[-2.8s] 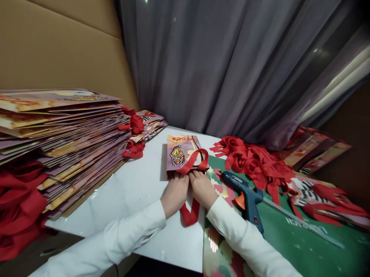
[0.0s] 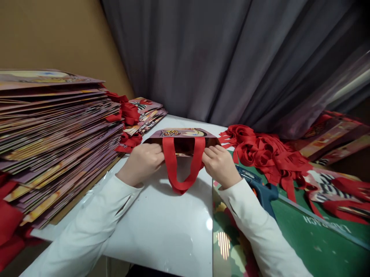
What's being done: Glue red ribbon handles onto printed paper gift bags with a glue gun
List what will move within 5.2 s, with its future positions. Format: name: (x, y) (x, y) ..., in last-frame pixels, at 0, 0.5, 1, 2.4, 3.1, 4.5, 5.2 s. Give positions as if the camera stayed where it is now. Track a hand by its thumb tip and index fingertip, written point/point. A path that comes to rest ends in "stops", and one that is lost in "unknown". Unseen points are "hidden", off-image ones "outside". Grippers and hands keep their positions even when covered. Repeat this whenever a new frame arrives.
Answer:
printed gift bag with red ribbon handles: (182, 141) (179, 139) (177, 137) hidden (175, 137) stops
right hand: (203, 153)/(203, 161) (204, 152)/(197, 154) (205, 148)/(201, 150) (214, 142)/(211, 147) (231, 134)/(232, 142) (230, 138)/(223, 135) (195, 157)/(190, 159)

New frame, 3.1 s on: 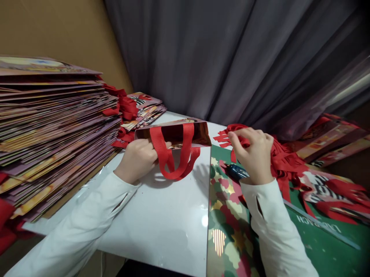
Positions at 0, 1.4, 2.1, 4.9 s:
left hand: (162, 149)/(168, 146) (164, 151)/(170, 148) (177, 161)/(177, 164) unknown
right hand: (230, 133)/(231, 141) (229, 136)/(222, 133) (192, 155)/(188, 156) (214, 144)/(210, 139)

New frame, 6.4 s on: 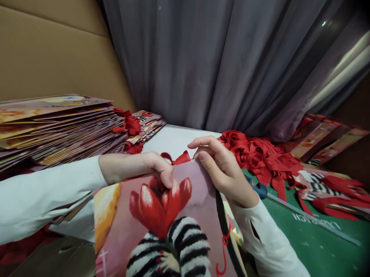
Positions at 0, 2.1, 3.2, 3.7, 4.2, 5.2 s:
printed gift bag with red ribbon handles: (168, 227) (167, 144) (169, 154) (168, 153) (168, 153) (171, 155)
left hand: (172, 185)/(168, 194) (163, 167)/(168, 158) (157, 166)/(160, 169) (147, 172)/(159, 166) (144, 162)/(152, 165) (156, 166)/(153, 173)
right hand: (199, 153)/(189, 148) (189, 160)/(181, 156) (185, 163)/(182, 167) (190, 159)/(189, 164) (191, 158)/(189, 162) (189, 160)/(189, 167)

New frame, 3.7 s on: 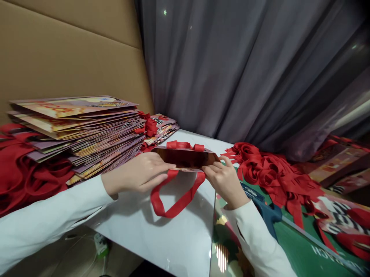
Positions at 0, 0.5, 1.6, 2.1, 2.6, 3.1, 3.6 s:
printed gift bag with red ribbon handles: (185, 159) (184, 159) (186, 161) (188, 159) (186, 151) (187, 159) (190, 167)
left hand: (165, 175)/(176, 170) (162, 165)/(168, 168) (172, 170)/(168, 176) (172, 166)/(171, 171) (174, 160)/(160, 134) unknown
right hand: (205, 167)/(203, 173) (206, 166)/(203, 171) (204, 169)/(203, 175) (205, 170)/(199, 172) (215, 165)/(203, 157) (204, 165)/(206, 159) (212, 156)/(214, 162)

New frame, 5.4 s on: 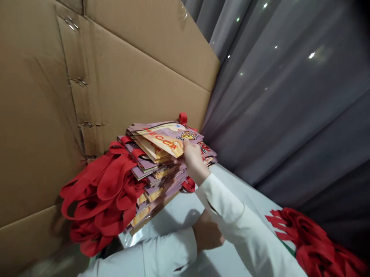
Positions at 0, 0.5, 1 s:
right hand: (183, 136)/(179, 143) (207, 153)/(206, 157) (212, 156)/(212, 158)

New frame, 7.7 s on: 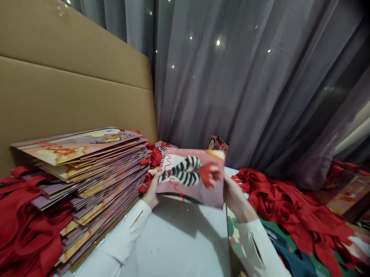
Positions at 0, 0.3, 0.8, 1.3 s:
printed gift bag without handles: (191, 177) (186, 158) (208, 158) (205, 153)
left hand: (165, 171)/(171, 173) (168, 172)/(177, 171) (175, 182)/(177, 181) (169, 178)/(170, 178)

